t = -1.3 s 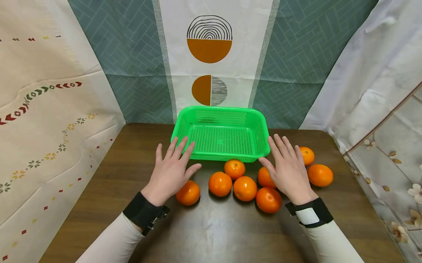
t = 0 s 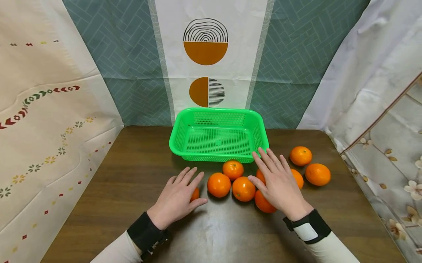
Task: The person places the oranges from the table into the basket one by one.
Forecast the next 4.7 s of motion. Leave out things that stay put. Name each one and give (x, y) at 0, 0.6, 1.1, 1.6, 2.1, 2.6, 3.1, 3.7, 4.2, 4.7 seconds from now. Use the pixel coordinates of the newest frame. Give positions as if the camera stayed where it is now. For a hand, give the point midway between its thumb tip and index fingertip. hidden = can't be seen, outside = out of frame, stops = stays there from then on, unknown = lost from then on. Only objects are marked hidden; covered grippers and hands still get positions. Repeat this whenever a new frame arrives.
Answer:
orange: (188, 194) (188, 194) (188, 194) (188, 194) (188, 194) (189, 191) (192, 176) (195, 143) (195, 134) (196, 142)
left hand: (203, 187) (202, 188) (201, 188) (201, 190) (198, 195) (198, 194) (200, 178) (202, 142) (201, 133) (203, 143)
right hand: (250, 166) (246, 170) stops

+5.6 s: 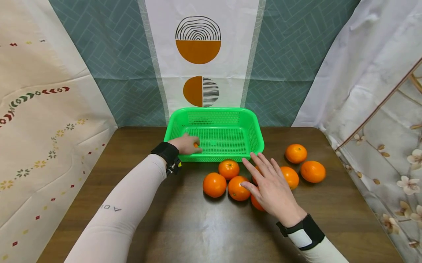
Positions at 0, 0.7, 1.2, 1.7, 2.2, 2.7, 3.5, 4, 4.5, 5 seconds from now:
orange: (288, 178) (288, 178) (288, 178) (288, 178) (288, 178) (288, 178) (288, 178) (285, 178) (290, 175) (277, 152)
left hand: (198, 148) (199, 144) (203, 137) (204, 139) (196, 148) (187, 157) (186, 165) (187, 164) unknown
right hand: (241, 172) (240, 172) (240, 172) (243, 170) (258, 169) (272, 171) (275, 176) (275, 177) (282, 174) (270, 151)

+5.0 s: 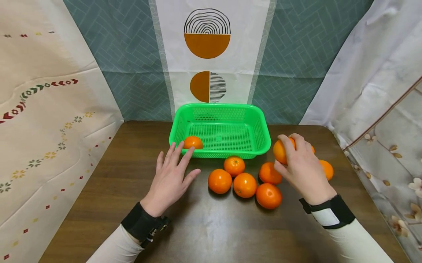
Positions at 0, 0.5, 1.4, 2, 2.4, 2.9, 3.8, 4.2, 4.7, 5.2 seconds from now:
orange: (286, 150) (246, 137) (234, 138) (230, 141) (230, 142) stops
right hand: (278, 150) (238, 136) (228, 139) (222, 141) (222, 142) (220, 141) (221, 142) (220, 140) (222, 139) (228, 135)

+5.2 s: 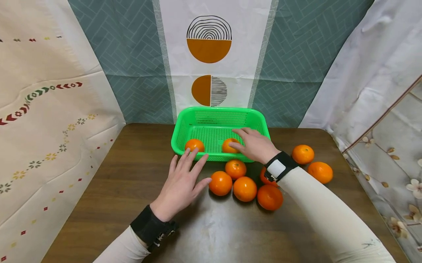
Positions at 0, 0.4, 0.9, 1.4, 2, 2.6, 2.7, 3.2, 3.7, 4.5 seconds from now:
orange: (220, 183) (220, 183) (220, 183) (220, 183) (220, 183) (221, 183) (221, 183) (220, 182) (220, 179) (217, 147)
left hand: (207, 168) (219, 178) (226, 185) unknown
right hand: (229, 137) (236, 145) (242, 162) (243, 175) (240, 176) (240, 175) (241, 175) (240, 176) (241, 172) (244, 171)

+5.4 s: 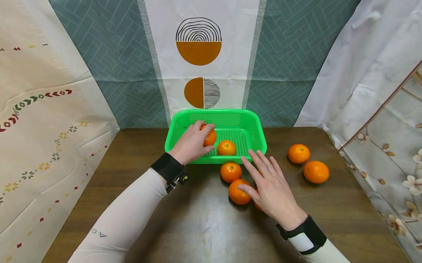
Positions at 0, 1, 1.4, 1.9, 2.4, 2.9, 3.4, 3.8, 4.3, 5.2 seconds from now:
orange: (207, 135) (208, 138) (207, 142) (207, 146) (206, 150) stops
left hand: (213, 137) (213, 138) (212, 144) (212, 148) (213, 145) (215, 140) (219, 132) (220, 132) (220, 139) (210, 155)
right hand: (239, 173) (240, 174) (240, 174) (242, 176) (243, 176) (241, 176) (242, 175) (242, 174) (242, 173) (250, 172)

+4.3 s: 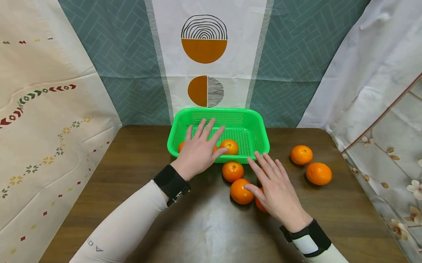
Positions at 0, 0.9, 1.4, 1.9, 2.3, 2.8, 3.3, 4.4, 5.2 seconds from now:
orange: (301, 155) (301, 155) (301, 155) (301, 155) (301, 155) (301, 155) (301, 155) (297, 152) (291, 141)
left hand: (223, 138) (213, 154) (209, 160) (208, 162) (206, 161) stops
right hand: (246, 173) (253, 172) (273, 161) (282, 149) (283, 147) (283, 147) (285, 150) (288, 153) (281, 142)

